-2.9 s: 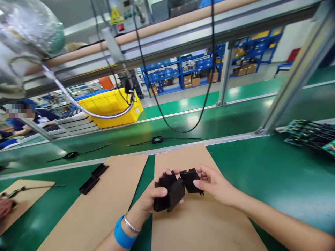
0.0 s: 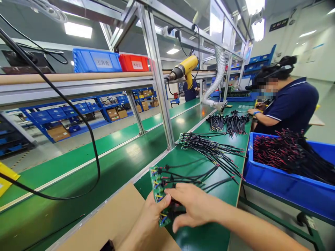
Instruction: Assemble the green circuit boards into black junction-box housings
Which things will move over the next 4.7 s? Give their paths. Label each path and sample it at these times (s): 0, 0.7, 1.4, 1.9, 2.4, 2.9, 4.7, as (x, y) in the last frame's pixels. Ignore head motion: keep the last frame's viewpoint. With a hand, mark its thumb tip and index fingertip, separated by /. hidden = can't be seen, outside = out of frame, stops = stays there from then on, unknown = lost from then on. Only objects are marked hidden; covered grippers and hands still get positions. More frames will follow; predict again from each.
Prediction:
green circuit board with cables: (155, 174) (135, 212) (95, 207) (66, 204) (94, 203) outside outside
green circuit board with cables: (158, 189) (139, 212) (88, 224) (39, 231) (93, 237) outside hidden
green circuit board with cables: (161, 204) (144, 212) (85, 236) outside outside outside hidden
green circuit board with cables: (164, 219) (150, 211) (87, 246) outside outside outside hidden
left hand: (169, 194)/(170, 186) (140, 211)/(151, 204) outside/(85, 193) outside/(76, 214) outside outside outside
right hand: (175, 203)/(172, 191) (205, 172)/(201, 156) (135, 231)/(124, 202) (67, 226)/(74, 218) (130, 203)/(146, 193) (134, 234)/(132, 235) outside

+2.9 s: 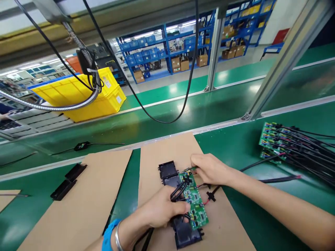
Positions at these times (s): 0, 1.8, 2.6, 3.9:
green circuit board with cables: (187, 178) (164, 168) (161, 169) (160, 170)
green circuit board with cables: (192, 192) hidden (198, 194) (198, 194)
green circuit board with cables: (195, 205) hidden (183, 200) (183, 200)
left hand: (197, 210)/(192, 214) (165, 179)/(166, 164) (161, 178)/(162, 161) (157, 182)/(160, 168)
right hand: (196, 169)/(196, 168) (168, 175)/(179, 174) (168, 167)/(167, 168) (165, 172)/(169, 172)

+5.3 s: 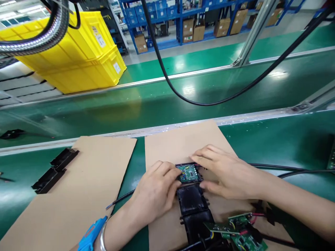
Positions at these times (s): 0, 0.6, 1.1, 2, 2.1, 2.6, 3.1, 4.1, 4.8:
left hand: (177, 180)/(182, 174) (186, 189)/(193, 181) (188, 189)/(192, 184) (181, 191)/(190, 186) (181, 190)/(191, 183) (180, 194)/(197, 176) (183, 192)/(195, 178) (181, 192)/(198, 180) (178, 180)/(186, 174)
right hand: (202, 179)/(189, 161) (202, 190)/(191, 162) (202, 169)/(209, 178) (207, 174)/(202, 174) (209, 172)/(204, 174) (206, 175)/(204, 176) (208, 175)/(205, 179) (209, 172)/(203, 173) (208, 171)/(202, 172)

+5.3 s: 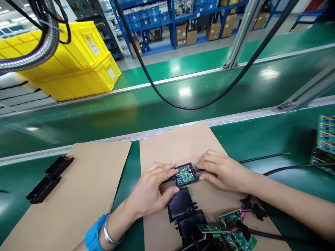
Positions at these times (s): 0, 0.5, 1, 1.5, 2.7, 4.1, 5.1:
black junction-box housing: (185, 175) (171, 110) (165, 112) (165, 112) (146, 113) (102, 125) (102, 125)
black junction-box housing: (181, 204) (181, 204) (187, 195) (189, 199) (185, 191) stops
green circuit board with cables: (185, 175) (171, 110) (165, 112) (165, 112) (146, 113) (102, 125) (102, 125)
green circuit board with cables: (230, 218) (230, 218) (224, 214) (211, 180) (194, 187) (209, 180) (185, 194)
green circuit board with cables: (212, 229) (212, 229) (212, 229) (185, 214) (174, 209) hidden outside
left hand: (177, 188)/(180, 171) (162, 120)/(163, 111) (199, 205)/(197, 180) (203, 242)/(190, 185) (122, 128)/(118, 125) unknown
right hand: (202, 173)/(197, 170) (187, 105)/(186, 104) (228, 221)/(233, 226) (223, 176)/(225, 181) (201, 184)/(197, 186) (224, 185)/(223, 183) (194, 192)/(187, 190)

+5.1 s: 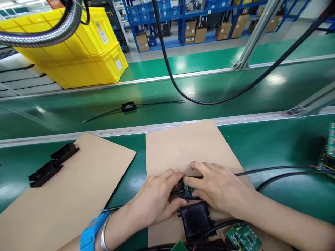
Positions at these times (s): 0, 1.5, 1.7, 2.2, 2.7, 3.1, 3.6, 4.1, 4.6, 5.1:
black junction-box housing: (189, 188) (192, 190) (196, 191) (197, 188) (197, 187) (195, 186) (198, 185) (203, 189) (200, 119) (148, 117)
green circuit board with cables: (189, 190) (192, 186) (198, 193) (199, 188) (198, 187) (195, 183) (199, 183) (205, 191) (201, 119) (148, 117)
left hand: (182, 199)/(185, 176) (173, 193)/(180, 186) (179, 194)/(184, 187) (186, 201)/(193, 198) (184, 202)/(193, 197) (182, 200)/(193, 198) (182, 198)/(202, 192) (180, 199)/(196, 180) (160, 127)/(159, 127) (194, 196)/(190, 182)
right hand: (198, 188)/(191, 186) (197, 192)/(197, 198) (204, 191)/(193, 187) (203, 198)/(196, 182) (220, 187)/(213, 191) (221, 188)/(217, 196) (217, 187)/(211, 189) (218, 188)/(211, 184) (224, 113)/(219, 113) (226, 229)/(229, 222)

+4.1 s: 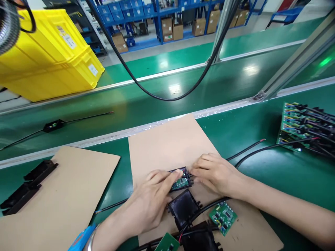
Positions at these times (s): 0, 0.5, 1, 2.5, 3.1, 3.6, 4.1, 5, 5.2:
black junction-box housing: (178, 179) (166, 115) (96, 125) stops
black junction-box housing: (184, 208) (184, 208) (185, 207) (186, 210) (180, 198) (178, 197) (177, 195) (175, 201) (182, 203)
green circuit board with cables: (180, 181) (166, 116) (96, 125) stops
green circuit board with cables: (167, 243) (167, 243) (167, 243) (179, 203) (175, 200) (176, 199) (175, 198) (174, 203) (181, 205)
left hand: (164, 192)/(177, 172) (139, 128)/(138, 129) (173, 187)/(172, 175) (181, 224)/(174, 201) (176, 215)/(176, 190) (161, 207)/(168, 204) (166, 190)/(166, 209) (167, 197)/(165, 201) (168, 201)/(168, 207)
right hand: (198, 176)/(193, 173) (195, 106)/(192, 107) (204, 209)/(207, 203) (191, 205)/(185, 201) (188, 196)/(184, 198) (187, 194)/(183, 202) (185, 196)/(180, 198) (183, 207)/(182, 207) (182, 220)/(181, 207)

